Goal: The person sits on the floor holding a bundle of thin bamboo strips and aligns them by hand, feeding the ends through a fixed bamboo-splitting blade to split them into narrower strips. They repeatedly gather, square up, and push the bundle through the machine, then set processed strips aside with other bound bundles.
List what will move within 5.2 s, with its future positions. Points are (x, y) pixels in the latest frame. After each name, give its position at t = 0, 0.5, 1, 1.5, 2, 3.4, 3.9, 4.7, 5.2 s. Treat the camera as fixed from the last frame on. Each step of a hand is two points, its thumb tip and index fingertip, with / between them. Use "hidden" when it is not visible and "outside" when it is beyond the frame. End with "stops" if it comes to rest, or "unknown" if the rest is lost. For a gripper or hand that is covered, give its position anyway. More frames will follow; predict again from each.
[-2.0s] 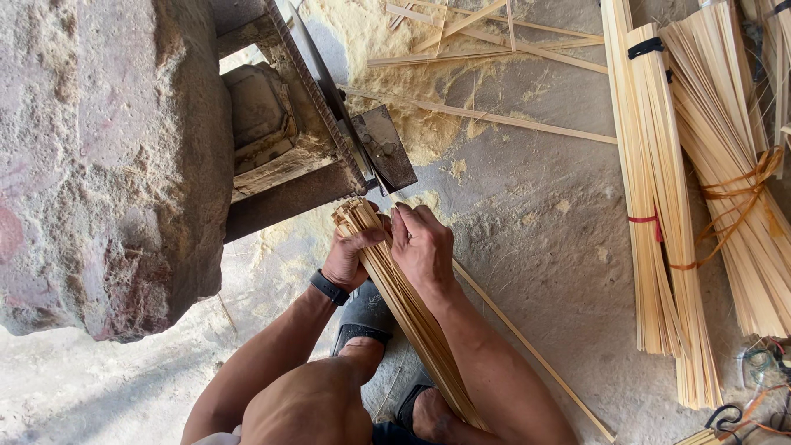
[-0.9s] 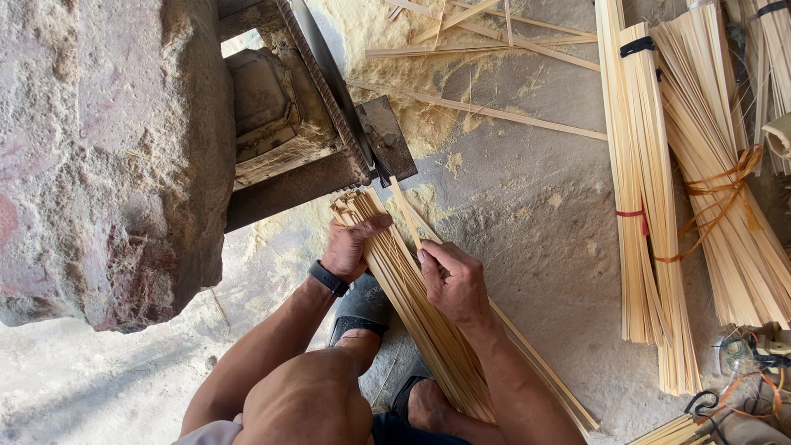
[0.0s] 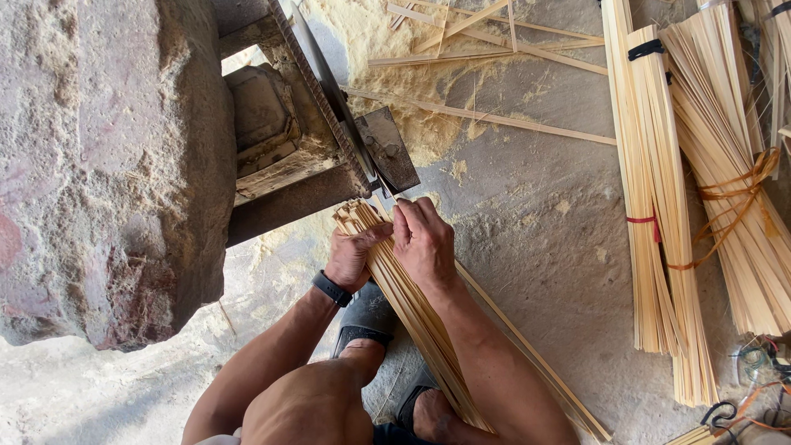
thin bamboo strip: hidden (445, 279) (442, 279) (440, 280) (481, 228) hidden hidden hidden hidden
left hand: (388, 227)/(387, 217) (390, 229)/(391, 219) (386, 232)/(387, 223) (384, 233)/(384, 222) (388, 231)/(388, 224) (392, 229)/(393, 222) (386, 230)/(388, 218) (378, 240)/(377, 225) (384, 240)/(382, 225)
right hand: (394, 206)/(397, 199) (422, 254)/(424, 243) (422, 257)/(427, 257) (420, 252)/(427, 261) (459, 197)/(471, 214) (432, 253)/(436, 245) (392, 209)/(394, 213) (415, 258)/(415, 255) (421, 239)/(420, 231)

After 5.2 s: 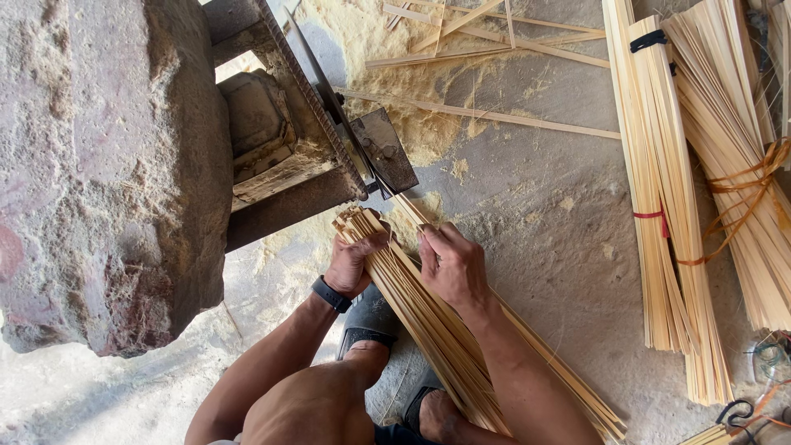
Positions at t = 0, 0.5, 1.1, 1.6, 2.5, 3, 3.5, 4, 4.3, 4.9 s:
right hand: (423, 239)/(423, 231) (417, 232)/(421, 225) (430, 248)/(428, 238) (400, 216)/(401, 206) (412, 228)/(412, 225) (423, 239)/(423, 236) (400, 210)/(406, 215) (420, 241)/(420, 236) (398, 217)/(399, 215) (429, 261)/(429, 243)

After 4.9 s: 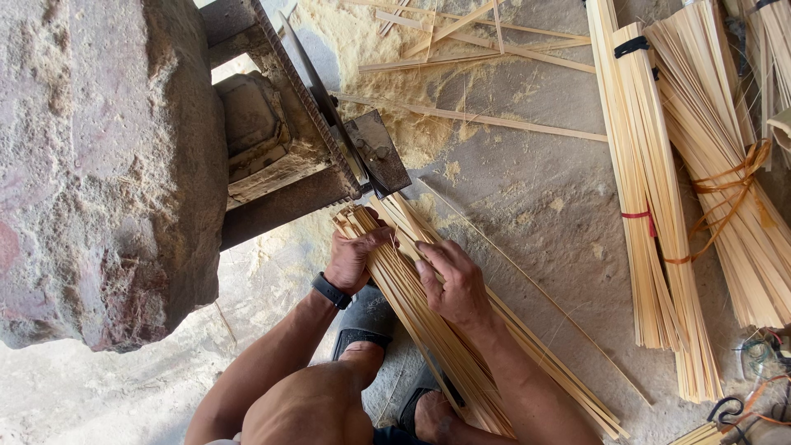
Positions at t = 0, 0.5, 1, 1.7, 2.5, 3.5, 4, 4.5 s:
left hand: (386, 233)/(386, 223) (379, 234)/(380, 216) (385, 234)/(387, 224) (381, 238)/(383, 225) (382, 237)/(384, 225) (383, 236)/(383, 223) (376, 243)/(381, 206) (368, 258)/(384, 204)
right hand: (422, 262)/(422, 244) (402, 229)/(405, 218) (431, 253)/(434, 239) (400, 225)/(401, 219) (422, 249)/(423, 247) (421, 253)/(420, 246) (396, 222)/(397, 220) (410, 273)/(415, 262)

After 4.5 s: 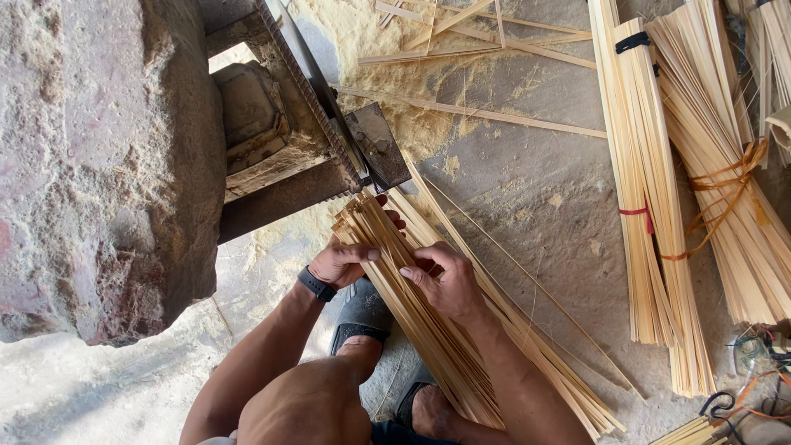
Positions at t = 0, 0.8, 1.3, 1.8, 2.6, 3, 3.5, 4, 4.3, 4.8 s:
left hand: (367, 253)/(382, 199) (382, 237)/(378, 223) (378, 236)/(377, 221) (383, 234)/(383, 222) (378, 230)/(379, 214) (380, 230)/(380, 221) (379, 235)/(376, 221) (376, 231)/(374, 221) (381, 234)/(378, 225) (377, 228)/(378, 218)
right hand: (408, 269)/(414, 257) (411, 254)/(418, 253) (385, 206)/(395, 213) (415, 262)/(421, 263) (387, 206)/(389, 207) (418, 255)/(421, 242) (398, 221)/(403, 226) (410, 228)/(414, 231) (420, 257)/(427, 244) (416, 250)/(415, 247)

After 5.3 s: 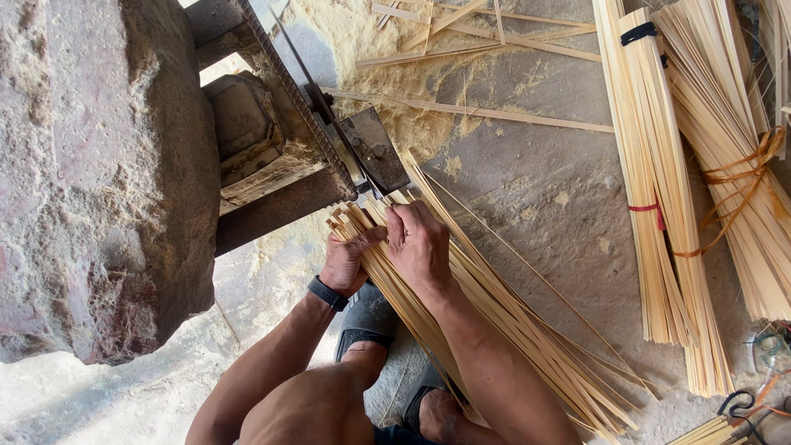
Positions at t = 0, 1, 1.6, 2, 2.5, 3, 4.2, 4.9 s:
right hand: (391, 212)/(393, 214) (394, 222)/(396, 213) (405, 231)/(407, 221) (414, 238)/(416, 227) (397, 226)/(400, 217) (421, 255)/(424, 240) (418, 251)/(418, 243) (417, 234)/(419, 231)

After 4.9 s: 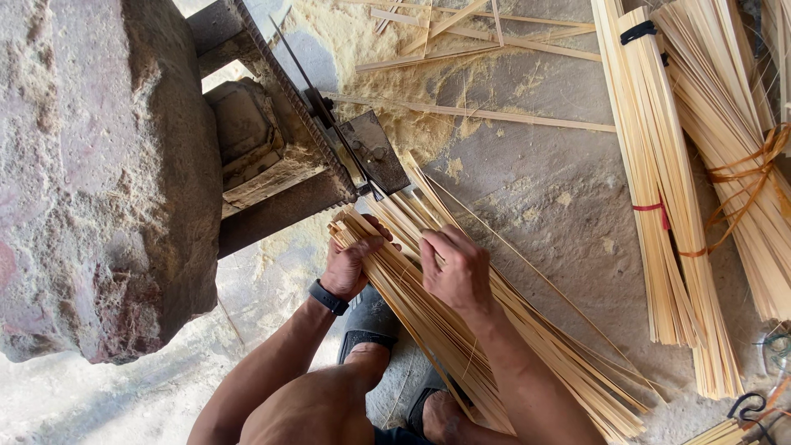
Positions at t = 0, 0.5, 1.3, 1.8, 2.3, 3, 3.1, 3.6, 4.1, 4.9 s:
left hand: (378, 242)/(377, 224) (381, 239)/(379, 218) (373, 258)/(382, 214) (385, 251)/(388, 220) (386, 246)/(387, 231) (387, 237)/(383, 225) (386, 238)/(384, 225) (381, 237)/(382, 223) stops
right hand: (419, 236)/(421, 233) (411, 238)/(412, 231) (394, 221)/(394, 221) (425, 266)/(429, 251) (427, 258)/(427, 252) (414, 237)/(417, 224) (404, 232)/(408, 219) (404, 232)/(406, 222) (447, 246)/(445, 245) (391, 218)/(394, 212)

